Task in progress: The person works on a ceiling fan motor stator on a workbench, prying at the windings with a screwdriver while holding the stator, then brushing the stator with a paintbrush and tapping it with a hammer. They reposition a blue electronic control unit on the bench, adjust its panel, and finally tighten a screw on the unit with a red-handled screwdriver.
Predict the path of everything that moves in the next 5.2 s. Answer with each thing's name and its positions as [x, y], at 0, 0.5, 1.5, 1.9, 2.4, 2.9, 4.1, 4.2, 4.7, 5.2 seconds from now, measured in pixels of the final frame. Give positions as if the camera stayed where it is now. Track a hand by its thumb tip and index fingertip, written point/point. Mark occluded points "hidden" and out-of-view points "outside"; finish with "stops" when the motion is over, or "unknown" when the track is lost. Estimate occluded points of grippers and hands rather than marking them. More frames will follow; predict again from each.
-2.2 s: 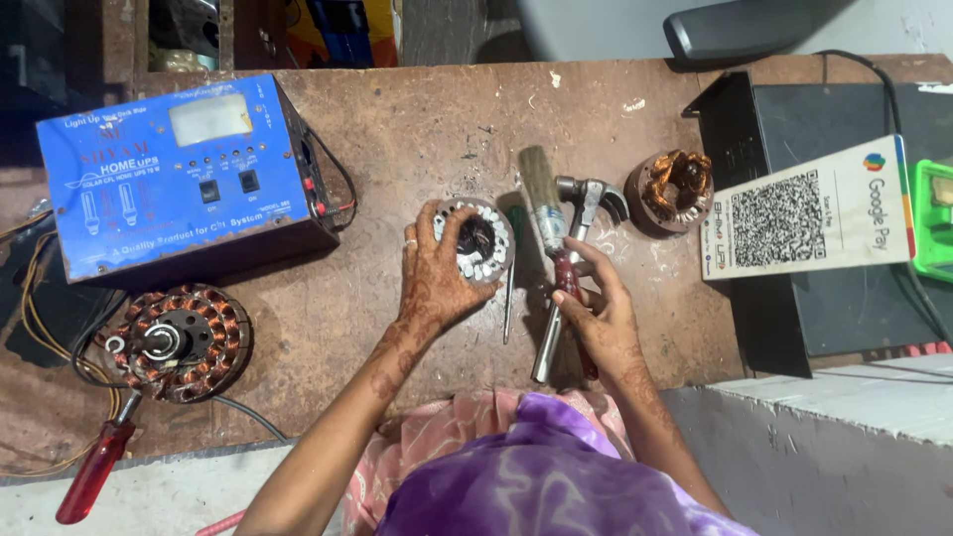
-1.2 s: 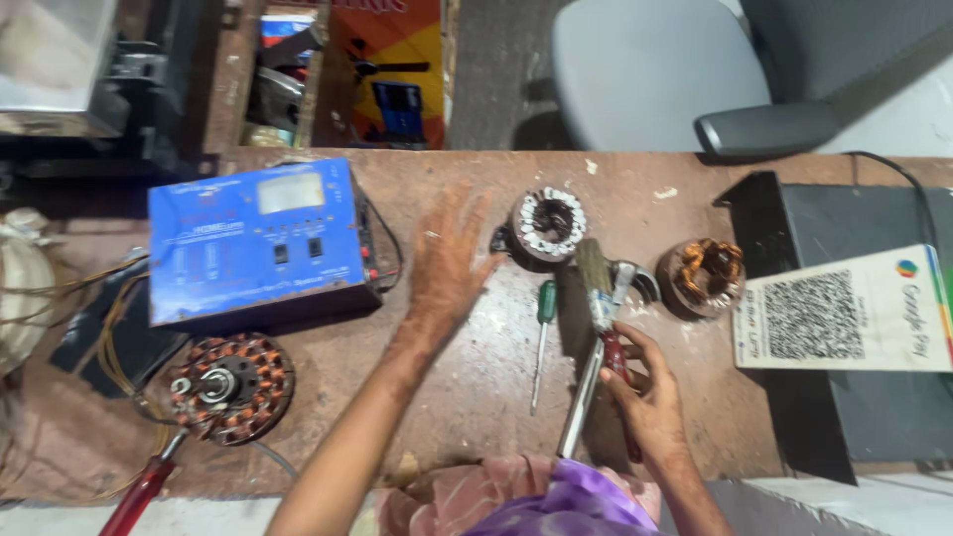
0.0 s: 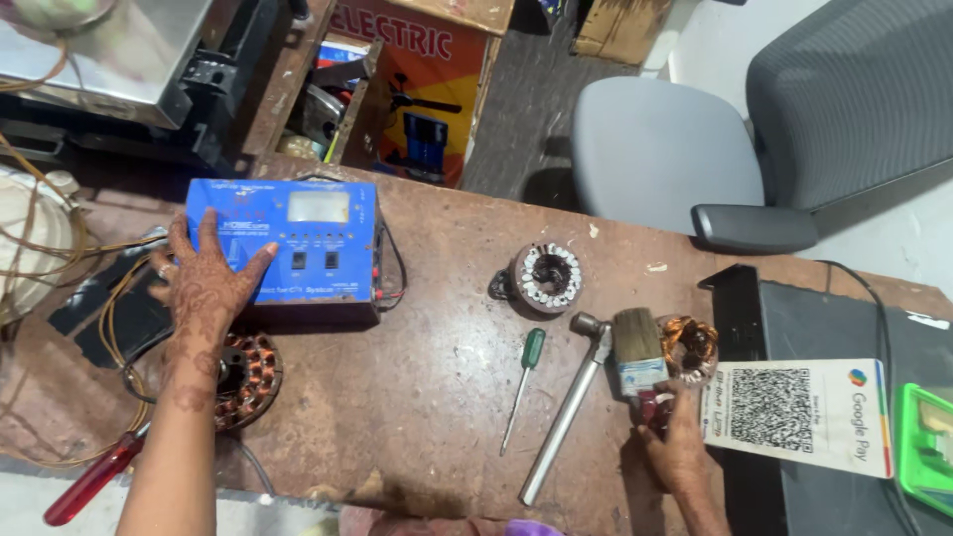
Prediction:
blue home UPS box: [283, 249] [284, 250] [382, 247] [383, 292] [419, 339] [417, 338] [425, 338] [429, 338] [413, 338] [413, 338]
left hand: [281, 253]/[207, 207] [268, 256]/[180, 186] [351, 235]/[293, 189] [335, 324]/[291, 307] [364, 448]/[345, 428] [371, 329]/[345, 303] [389, 330]/[373, 296] [390, 330]/[372, 299] [388, 330]/[349, 283] [383, 325]/[349, 287]
right hand: [642, 429]/[663, 385] [541, 373]/[556, 350] [448, 290]/[474, 242] [471, 277]/[486, 234] [475, 270]/[499, 231] [420, 305]/[436, 261] [450, 249]/[451, 252] [503, 259]/[507, 260] [399, 274]/[397, 266] [400, 274]/[406, 269]

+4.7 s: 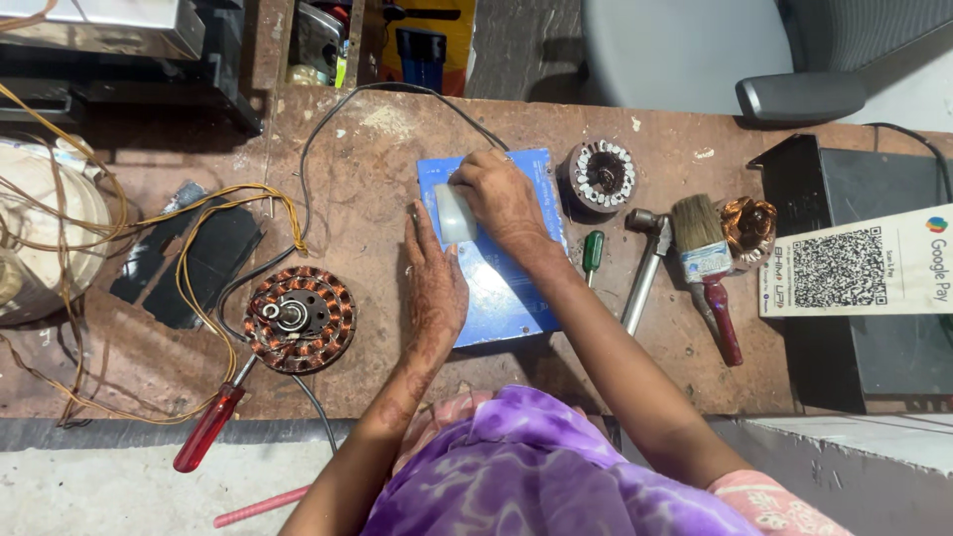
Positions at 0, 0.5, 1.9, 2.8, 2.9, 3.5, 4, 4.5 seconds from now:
blue home UPS box: [493, 247] [492, 248] [493, 250] [490, 251] [494, 250] [429, 195] [414, 189] [399, 178]
left hand: [457, 248]/[411, 205] [453, 243]/[409, 210] [451, 246]/[411, 212] [448, 242]/[417, 226] [450, 243]/[423, 222] [385, 181]/[366, 173] [364, 182]/[348, 169] [348, 171]/[335, 171]
right hand: [459, 188]/[456, 180] [460, 188]/[465, 182] [502, 156]/[503, 159] [535, 254]/[553, 232] [534, 253]/[553, 229] [462, 207]/[489, 181] [464, 199]/[477, 164] [447, 184]/[465, 148]

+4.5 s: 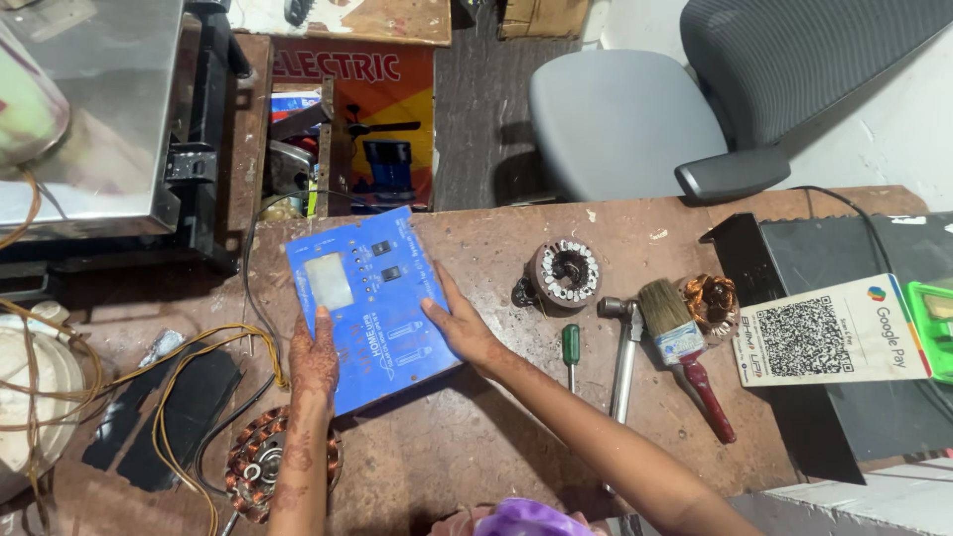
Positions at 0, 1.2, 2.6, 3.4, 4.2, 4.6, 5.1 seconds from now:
small stator with white slot insulation: [564, 274] [564, 274] [563, 276] [463, 383] [427, 399] [446, 377] [417, 393]
red-handled paintbrush: [682, 348] [679, 343] [607, 362] [673, 225] [650, 268] [543, 337] [629, 269]
blue home UPS box: [375, 310] [310, 311] stops
steel claw hammer: [622, 378] [622, 378] [631, 391] [706, 223] [740, 279] stops
green-handled screwdriver: [572, 366] [572, 366] [572, 366] [572, 366] [572, 366] [622, 362] [677, 357]
left hand: [324, 305]/[312, 300] [441, 327]/[377, 273] [548, 308]/[556, 286] [441, 372]/[437, 366] [417, 387]/[388, 378] [445, 374]/[403, 371] [426, 385]/[388, 386]
right hand: [423, 302]/[436, 262] [651, 348]/[703, 305] [604, 395]/[634, 348] [675, 267]/[695, 228] [660, 301]/[666, 265] [554, 365]/[562, 317] [647, 298]/[647, 279]

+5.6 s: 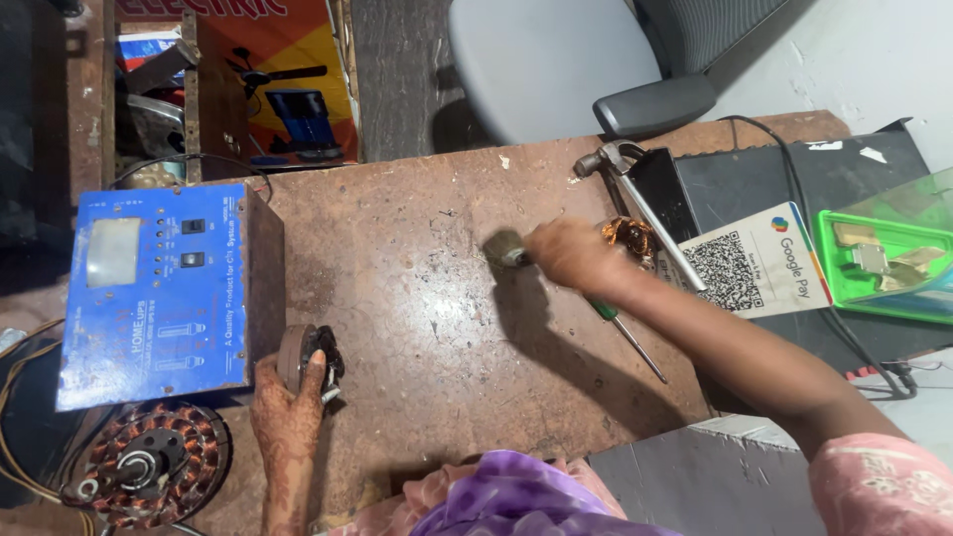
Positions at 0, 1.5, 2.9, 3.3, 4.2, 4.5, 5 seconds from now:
small stator with white slot insulation: [311, 366] [339, 319] [335, 367] [336, 361] stops
red-handled paintbrush: [515, 255] [460, 253] hidden [442, 294] [510, 368] [563, 425] outside
left hand: [324, 357]/[291, 359] [358, 330]/[324, 298] [354, 374]/[329, 337] [352, 365]/[326, 328] [354, 362]/[338, 321] stops
right hand: [538, 257]/[541, 254] [488, 262]/[485, 258] outside [450, 315]/[459, 312] [536, 398]/[518, 389] [603, 407]/[605, 409] [581, 457]/[570, 472]

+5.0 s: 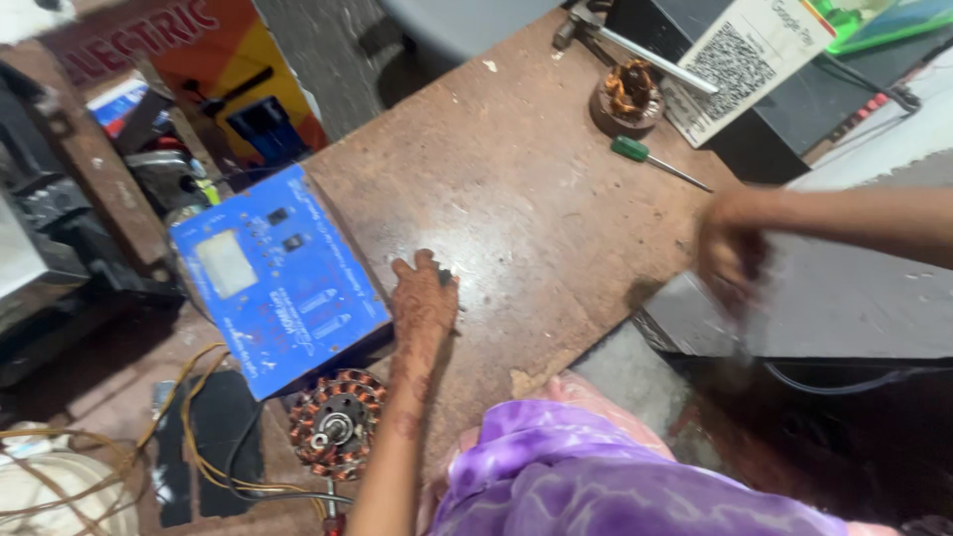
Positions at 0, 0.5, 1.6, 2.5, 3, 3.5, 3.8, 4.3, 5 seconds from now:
small stator with white slot insulation: [441, 283] [443, 282] [429, 294] [420, 297] [427, 279] [450, 250] [442, 248] [520, 261] [507, 269]
red-handled paintbrush: [743, 328] [568, 130] [698, 208] [682, 187] [582, 182] [596, 200] stops
green-handled screwdriver: [657, 162] [657, 162] [657, 162] [657, 162] [657, 162] [657, 162] [636, 154] [644, 144] [600, 180]
left hand: [456, 281]/[426, 253] [456, 278]/[429, 252] [445, 285]/[420, 254] [431, 280]/[402, 257] [431, 269]/[375, 234] [469, 258]/[413, 215] [460, 257]/[421, 224] [529, 291]/[516, 233] [504, 321]/[523, 251]
right hand: [676, 265]/[671, 284] [586, 139]/[570, 150] [752, 221]/[708, 212] [717, 219]/[679, 192] [612, 219]/[580, 180] [627, 186]/[625, 151] [622, 171]/[627, 142] [631, 135]/[646, 84] [591, 175]/[600, 131]

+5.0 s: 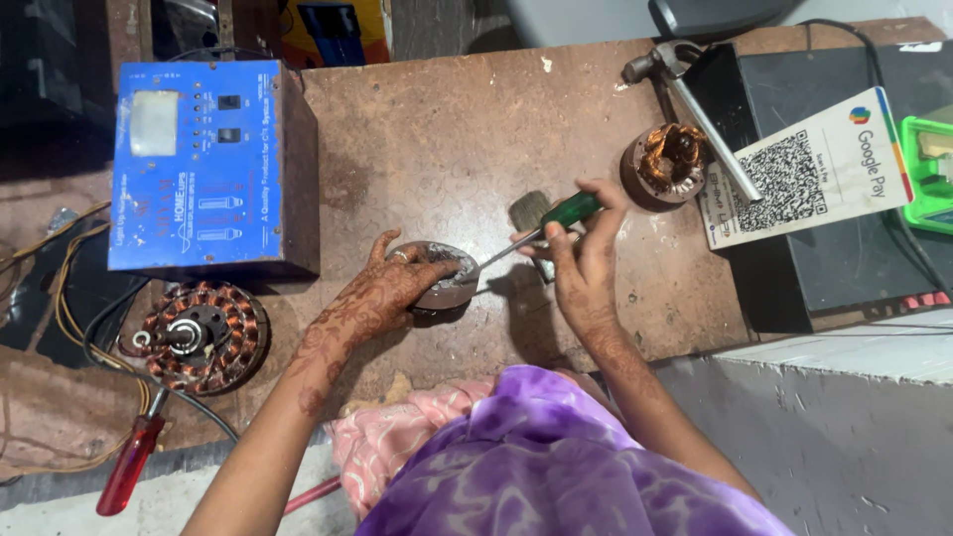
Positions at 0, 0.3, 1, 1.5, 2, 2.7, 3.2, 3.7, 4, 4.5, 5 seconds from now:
small stator with white slot insulation: [439, 277] [448, 270] [446, 243] [463, 248] [467, 251] [454, 251] [466, 238] [476, 228] [474, 237] [468, 238] [448, 195]
green-handled screwdriver: [539, 231] [545, 225] [544, 273] [523, 289] [542, 292] [526, 266] [504, 256] [508, 292] [525, 319] [525, 259] [502, 261]
left hand: [411, 326]/[463, 267] [417, 309]/[469, 279] [432, 243]/[431, 194] [488, 225]/[441, 164] [480, 224]/[447, 179] [463, 220]/[453, 199] [481, 212]/[474, 194] [495, 223]/[485, 198] [494, 237]/[484, 212] [483, 207]/[471, 180] [465, 195]/[447, 161]
right hand: [552, 223]/[585, 181] [558, 216]/[576, 190] [544, 298]/[573, 307] [526, 325]/[517, 298] [530, 296]/[520, 288] [549, 290]/[507, 280] [521, 283]/[522, 273] [521, 308]/[542, 338] [523, 343]/[530, 320] [530, 281]/[546, 264] [490, 287]/[513, 297]

